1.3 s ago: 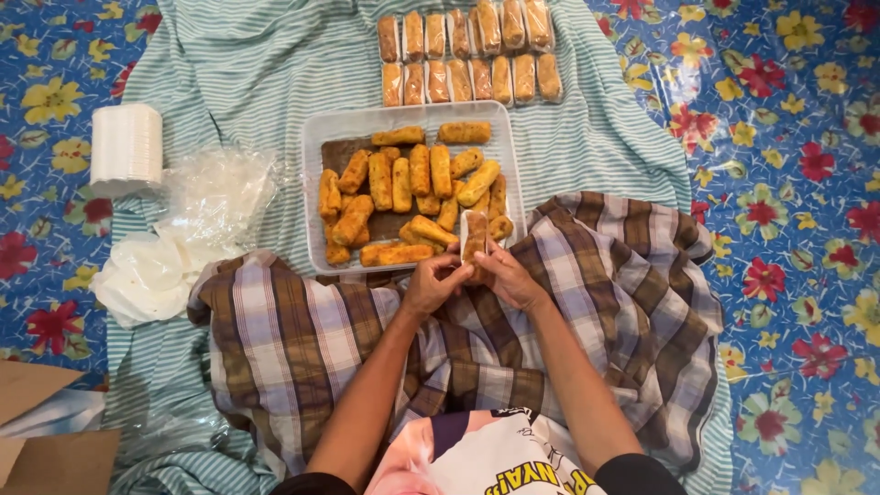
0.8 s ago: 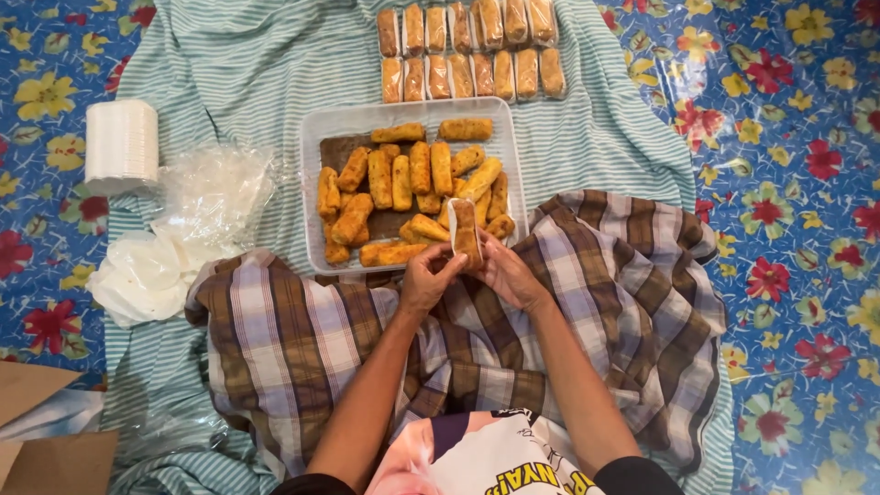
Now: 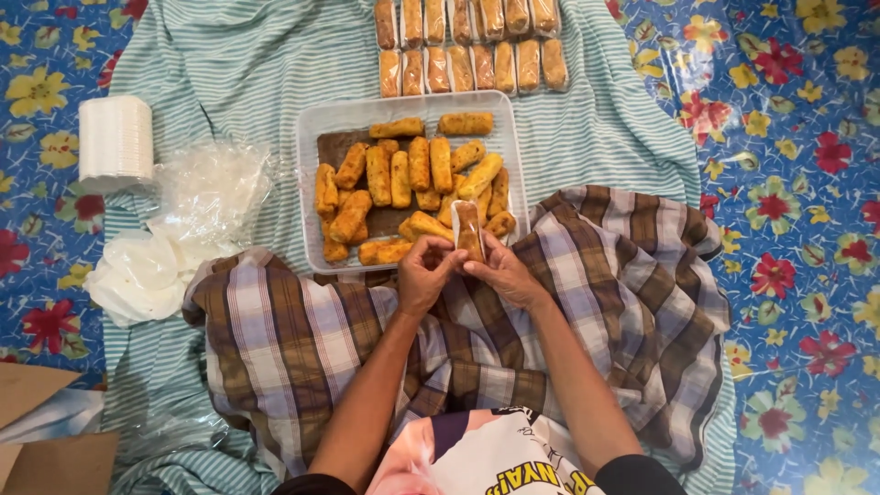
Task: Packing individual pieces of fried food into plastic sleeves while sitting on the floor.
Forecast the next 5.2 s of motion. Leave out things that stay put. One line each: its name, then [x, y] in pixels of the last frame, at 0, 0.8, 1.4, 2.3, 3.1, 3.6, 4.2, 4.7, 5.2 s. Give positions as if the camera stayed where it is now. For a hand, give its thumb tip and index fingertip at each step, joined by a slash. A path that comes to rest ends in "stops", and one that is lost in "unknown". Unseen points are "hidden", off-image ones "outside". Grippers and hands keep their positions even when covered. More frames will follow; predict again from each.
fried roll in a clear plastic sleeve with white liner: [467, 232] [461, 245] [458, 250] [458, 254] [456, 258] [449, 266] [448, 271] [455, 255] [456, 254]
left hand: [463, 252]/[450, 249] [444, 237]/[437, 240] [422, 237]/[421, 218] [429, 244]/[429, 235] [430, 246]/[438, 229] [421, 236]/[429, 224] [428, 247]/[432, 242] [413, 229]/[420, 220] [425, 237]/[427, 233]
right hand: [466, 268]/[464, 228] [465, 275]/[459, 236] [473, 284]/[456, 241] [478, 286]/[455, 246] [478, 286]/[453, 249] [473, 296]/[447, 256] [471, 303]/[445, 264] [471, 287]/[453, 247] [470, 285]/[452, 246]

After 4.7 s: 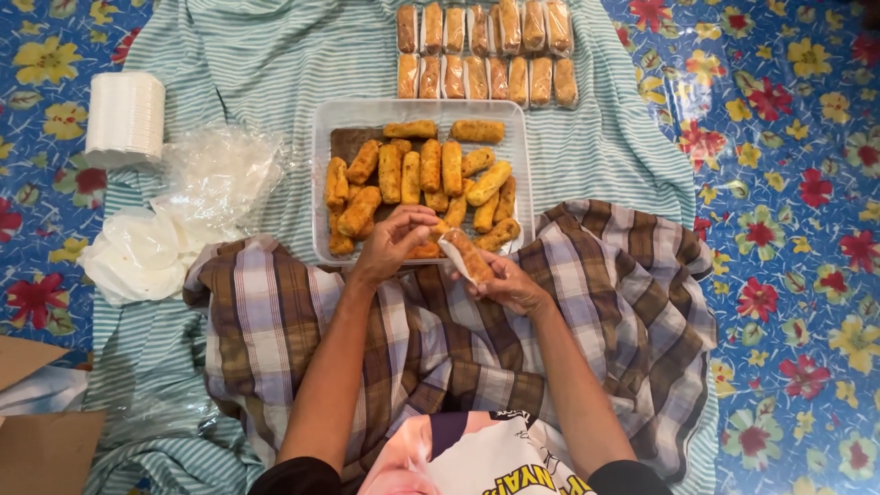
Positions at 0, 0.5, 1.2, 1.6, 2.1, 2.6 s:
left hand: [428, 228]/[435, 220] [438, 237]/[440, 233] [447, 245]/[437, 224] [444, 237]/[433, 222] [434, 230]/[430, 228] [424, 237]/[441, 236]
right hand: [479, 290]/[462, 250] [479, 288]/[461, 248] [471, 291]/[463, 247] [467, 296]/[459, 250] stops

